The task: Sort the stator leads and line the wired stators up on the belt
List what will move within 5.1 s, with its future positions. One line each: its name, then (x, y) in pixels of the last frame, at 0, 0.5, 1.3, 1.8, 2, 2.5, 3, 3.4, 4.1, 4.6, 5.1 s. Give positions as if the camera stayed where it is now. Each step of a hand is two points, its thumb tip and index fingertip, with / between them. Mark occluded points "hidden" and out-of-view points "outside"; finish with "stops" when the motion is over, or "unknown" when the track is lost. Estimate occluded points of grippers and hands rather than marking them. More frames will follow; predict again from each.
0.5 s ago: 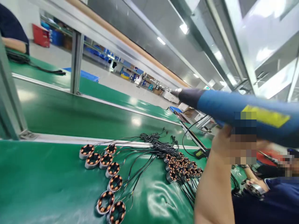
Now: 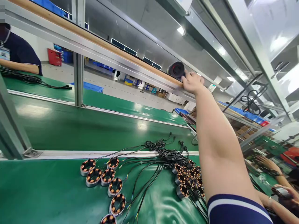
blue heat gun: (178, 70) (188, 91) hidden hidden hidden hidden hidden hidden hidden hidden hidden
copper-wound stator: (108, 220) (108, 220) outside outside stops
copper-wound stator: (118, 204) (118, 204) (118, 204) (122, 201) (122, 203) (120, 215) outside stops
copper-wound stator: (115, 187) (115, 187) (115, 187) (115, 187) (115, 187) (115, 187) (117, 188) (116, 198) (112, 205) stops
copper-wound stator: (108, 177) (108, 177) (108, 177) (108, 177) (108, 177) (108, 177) (108, 177) (108, 177) (107, 185) (111, 186) (107, 189)
right hand: (186, 75)/(187, 68) (143, 203)/(139, 212) (140, 204)/(134, 201) (138, 193)/(136, 198) (133, 189)/(132, 204) (133, 187)/(131, 200) (126, 177)/(124, 186) (126, 181)/(126, 190) (119, 179)/(118, 186) (124, 173)/(122, 177) (125, 160)/(124, 167)

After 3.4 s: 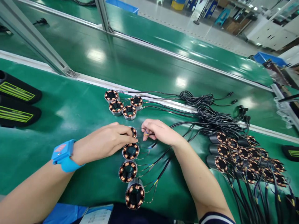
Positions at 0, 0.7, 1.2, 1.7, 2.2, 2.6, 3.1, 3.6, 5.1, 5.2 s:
copper-wound stator: (129, 112) (126, 119) (129, 121) (125, 122) stops
copper-wound stator: (136, 102) (136, 102) (136, 102) (139, 104) (138, 109) (136, 109) stops
left hand: (131, 139)/(138, 141) (123, 125)/(130, 129) (124, 123)/(132, 124) (138, 107)/(139, 105) (135, 111)/(139, 116) (136, 112)/(139, 117) (122, 109)/(121, 106) (116, 110)/(115, 105) (111, 97)/(119, 99) (111, 98)/(119, 101)
right hand: (144, 123)/(143, 131) (136, 118)/(135, 124) (142, 114)/(141, 118) (147, 101)/(146, 109) (142, 110)/(143, 114) (148, 101)/(147, 108) (154, 91)/(151, 98) (123, 91)/(131, 101) (120, 88)/(121, 94) (122, 90)/(121, 93)

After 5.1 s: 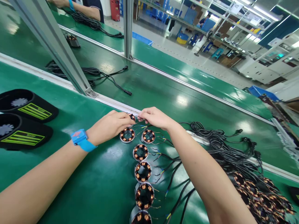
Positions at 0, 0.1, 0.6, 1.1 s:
left hand: (130, 124)/(135, 124) (129, 125)/(136, 126) (133, 134)/(130, 134) (148, 143)/(141, 138)
right hand: (138, 114)/(139, 120) (139, 115)/(138, 119) (181, 117)/(177, 116) (223, 139)/(220, 128)

